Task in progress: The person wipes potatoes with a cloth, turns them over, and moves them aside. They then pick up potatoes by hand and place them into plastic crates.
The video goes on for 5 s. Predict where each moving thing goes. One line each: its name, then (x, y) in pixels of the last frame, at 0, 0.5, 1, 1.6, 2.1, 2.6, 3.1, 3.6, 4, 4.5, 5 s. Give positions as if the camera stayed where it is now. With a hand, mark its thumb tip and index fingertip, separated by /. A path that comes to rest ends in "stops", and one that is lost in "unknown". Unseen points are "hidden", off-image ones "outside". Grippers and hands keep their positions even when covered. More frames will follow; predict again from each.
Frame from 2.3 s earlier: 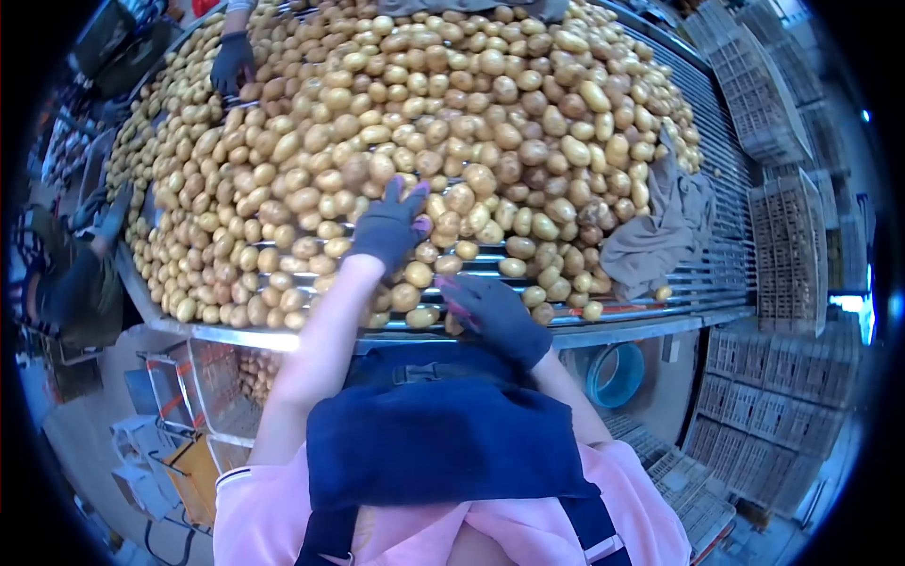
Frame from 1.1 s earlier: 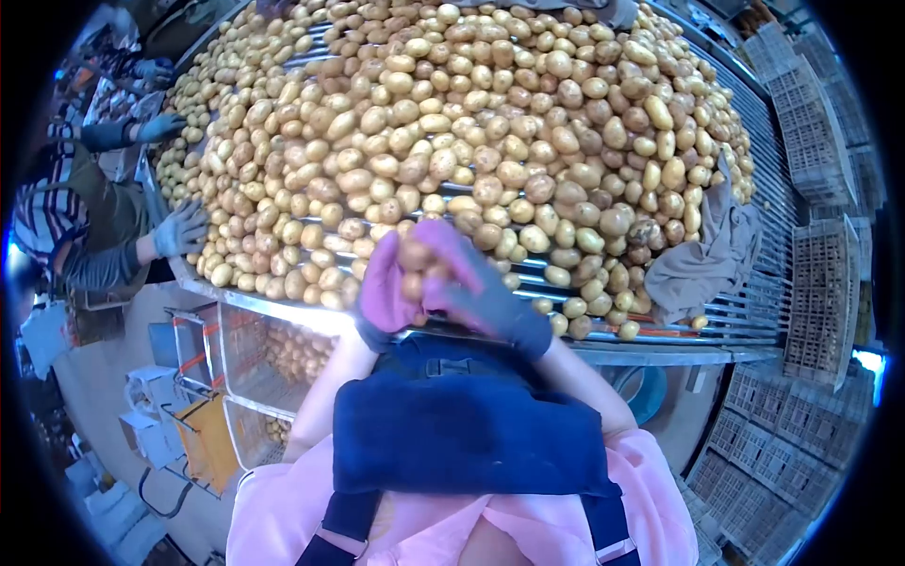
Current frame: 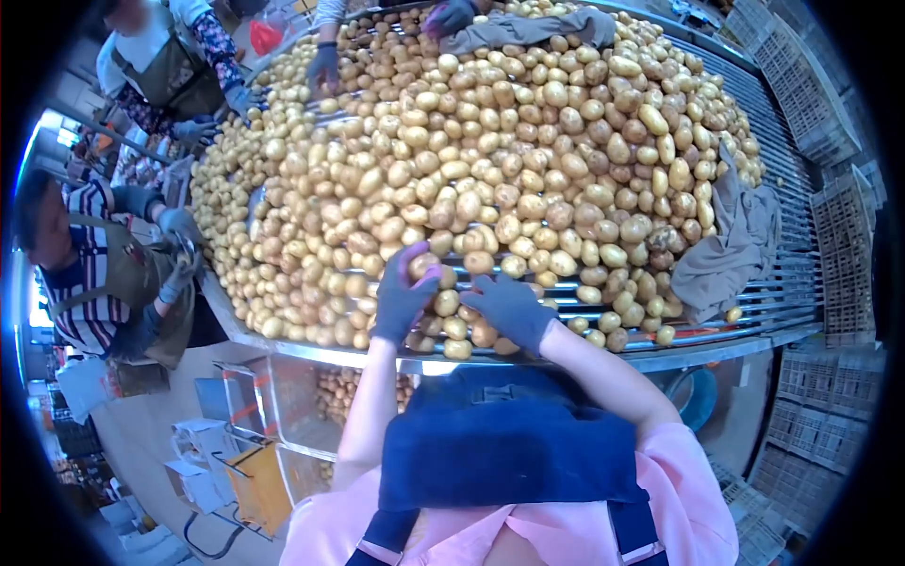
handful of potatoes: (421, 267) (418, 334) (276, 408) hidden hidden hidden hidden hidden hidden hidden hidden
handful of potatoes: hidden hidden hidden hidden (429, 286) (421, 314) (474, 272) (440, 281) (410, 288) hidden hidden
left hand: (438, 271)/(421, 246) (400, 307)/(425, 299) (254, 409)/(252, 393) (456, 219)/(451, 191) (443, 289)/(431, 265) (397, 277)/(411, 284) (461, 247)/(480, 232) (420, 259)/(444, 242) (373, 275)/(403, 253) (297, 395)/(287, 393) (457, 234)/(441, 212)
right hand: (485, 311)/(467, 301) (426, 347)/(405, 311) (565, 221)/(573, 192) (516, 140)/(516, 135) (516, 150)/(520, 145) (512, 169)/(510, 161) (551, 193)/(548, 161) (552, 204)/(557, 183) (519, 174)/(519, 170) (491, 219)/(495, 203) (699, 219)/(718, 198)

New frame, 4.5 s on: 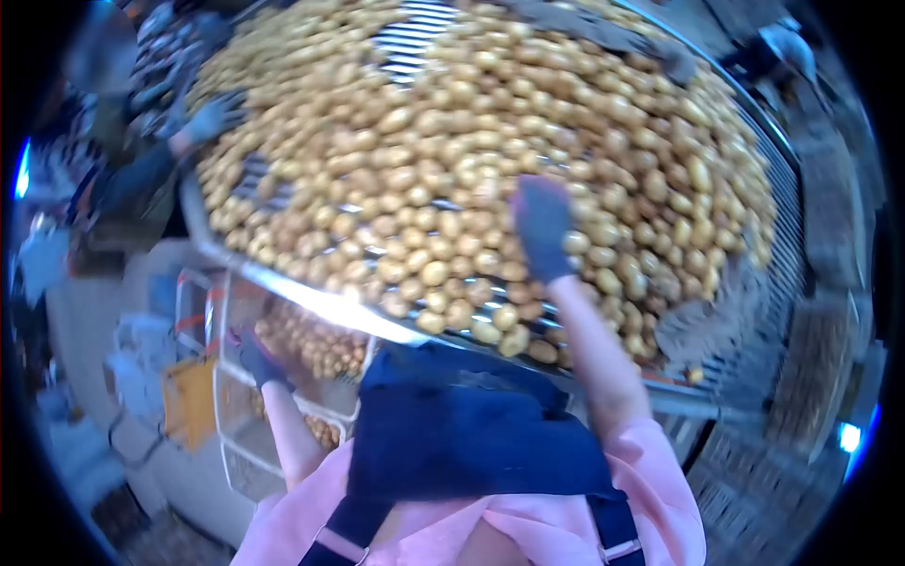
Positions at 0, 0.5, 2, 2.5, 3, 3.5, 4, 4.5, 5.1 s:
grey cloth: (717, 311) (730, 308) (497, 231) (693, 183) (659, 342) (544, 276) (440, 127) (389, 89) (416, 125)
left hand: (251, 323)/(240, 317) (470, 205)/(460, 177) (441, 239)/(430, 201) outside (523, 441)/(537, 369) (523, 255)/(507, 218) (396, 102)/(379, 74) (371, 93)/(356, 72) (377, 211)/(367, 191)
right hand: (508, 203)/(518, 187) (705, 282)/(729, 272) (607, 259)/(617, 243) (871, 243)/(877, 236) (804, 384)/(809, 347) (562, 300)/(586, 269) (466, 102)/(474, 79) (421, 97)/(425, 70) (558, 216)/(559, 205)

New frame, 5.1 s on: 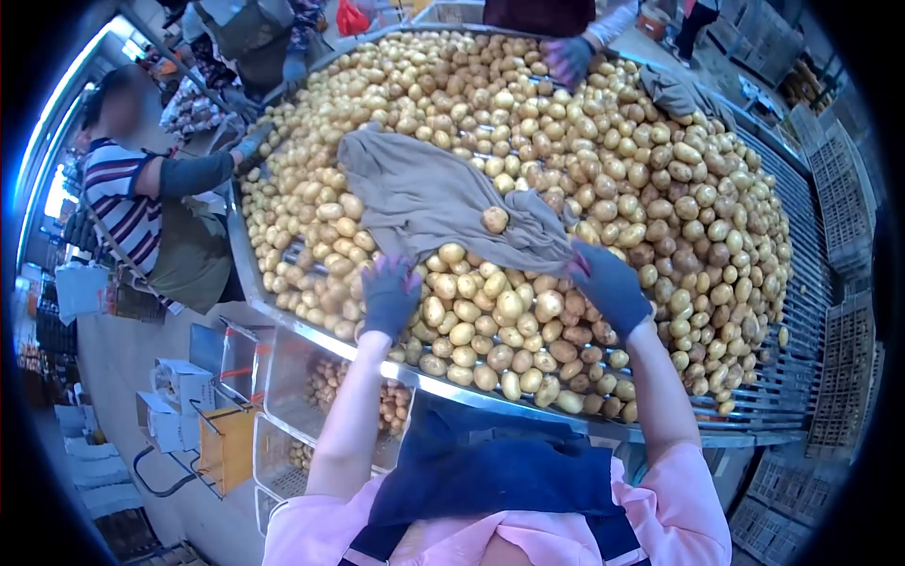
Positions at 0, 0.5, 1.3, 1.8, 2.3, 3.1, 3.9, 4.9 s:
grey cloth: (445, 201) (418, 198) (605, 255) (510, 37) (577, 294) (497, 240) (519, 284) (638, 177)
left hand: (416, 279)/(406, 261) (420, 317)/(414, 305) (473, 187)/(471, 183) outside (469, 329)/(459, 297) (457, 278)/(448, 241) (458, 267)/(451, 251) (671, 140)/(660, 121)
right hand: (573, 272)/(574, 262) (516, 193)/(517, 194) (765, 262)/(768, 246) unknown

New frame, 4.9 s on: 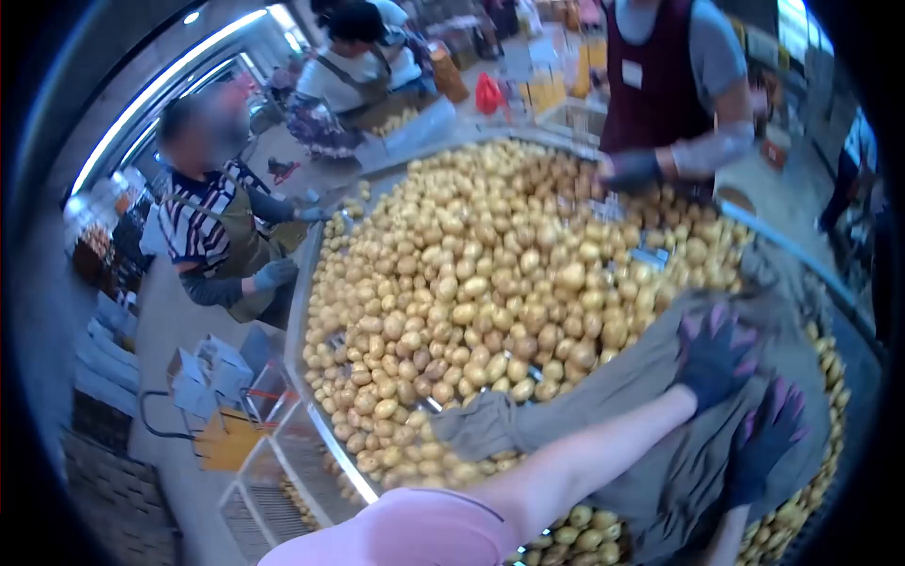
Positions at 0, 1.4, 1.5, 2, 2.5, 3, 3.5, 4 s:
grey cloth: (679, 417) (520, 374) (517, 374) (523, 408) (520, 447) (465, 536) (520, 534) (536, 442)
left hand: (745, 369)/(744, 337) (523, 270)/(511, 254) (526, 300)/(506, 273) (451, 417)/(452, 390) (407, 378)/(414, 372) (282, 529)/(288, 519) (432, 509)/(437, 480) (484, 425)/(484, 391)
right hand: (750, 418)/(773, 389) (565, 295)/(576, 283) (554, 337)/(559, 313) (579, 468)/(596, 450) (697, 536)/(720, 514) (656, 510)/(672, 496) outside (508, 467)/(535, 446)

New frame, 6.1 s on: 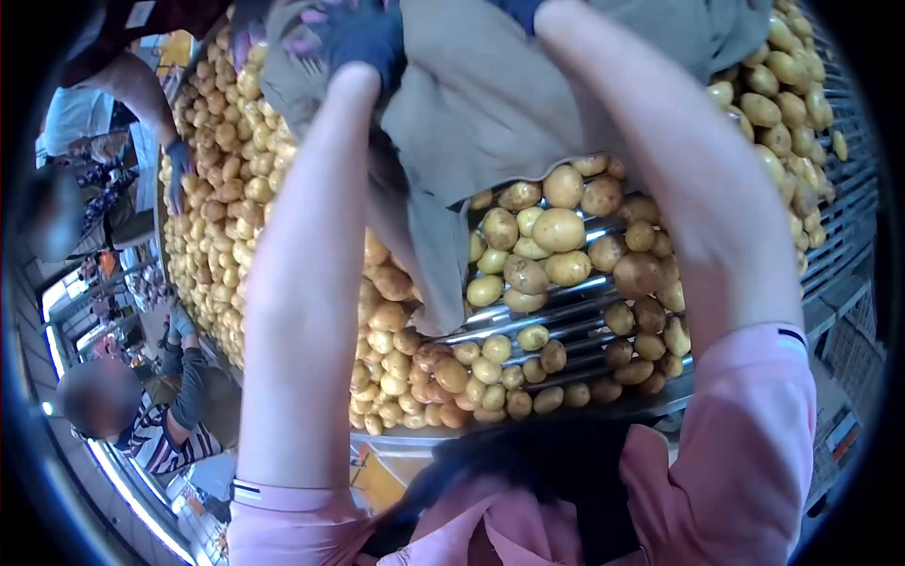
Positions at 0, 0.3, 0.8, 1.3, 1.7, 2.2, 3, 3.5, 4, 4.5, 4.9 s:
grey cloth: (481, 106) (453, 161) (384, 296) (341, 181) (381, 239) (408, 274) (377, 360) outside (645, 308) (508, 272) (391, 278)
left hand: (393, 15)/outside (421, 181)/(394, 139) (318, 282)/(294, 269) (260, 182)/(255, 180) (345, 263)/(309, 252) (380, 322)/(351, 300) (363, 403)/(349, 385) outside (558, 436)/(543, 380) (449, 303)/(388, 270) (297, 268)/(288, 252)
right hand: outside (489, 168)/(482, 108) (379, 250)/(367, 193) (294, 120)/(280, 80) (386, 224)/(374, 183) outside (491, 294)/(493, 268) unknown

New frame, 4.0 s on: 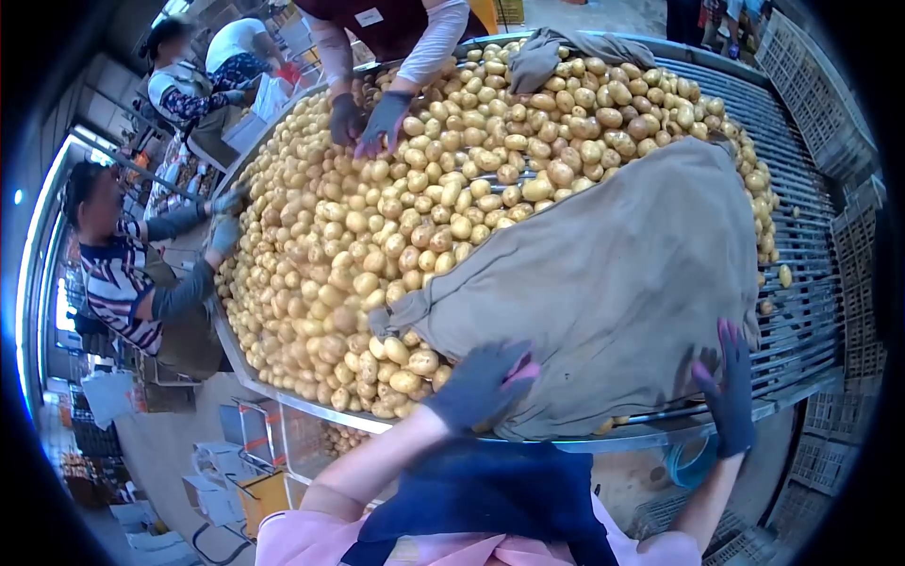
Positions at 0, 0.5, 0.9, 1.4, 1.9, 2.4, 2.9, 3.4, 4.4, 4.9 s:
grey cloth: (608, 290) (534, 261) (474, 242) (509, 246) (505, 295) (652, 333) (571, 282) (627, 265) (601, 355) (601, 355)
left hand: (536, 394)/(530, 361) (484, 292)/(456, 258) (396, 229)/(390, 220) (398, 273)/(403, 265) (329, 397)/(279, 300) (733, 351)/(734, 351) (483, 349)/(472, 341) (416, 400)/(411, 380) (366, 396)/(359, 391) (368, 398)/(360, 391)
right hand: (695, 373)/(720, 325) (488, 260)/(481, 223) (509, 285)/(500, 251) (490, 320)/(497, 277) (613, 176)/(597, 168) (811, 218)/(816, 188) (517, 219)/(507, 183) (786, 183)/(797, 146) (445, 358)/(418, 333) (452, 369)/(429, 350)

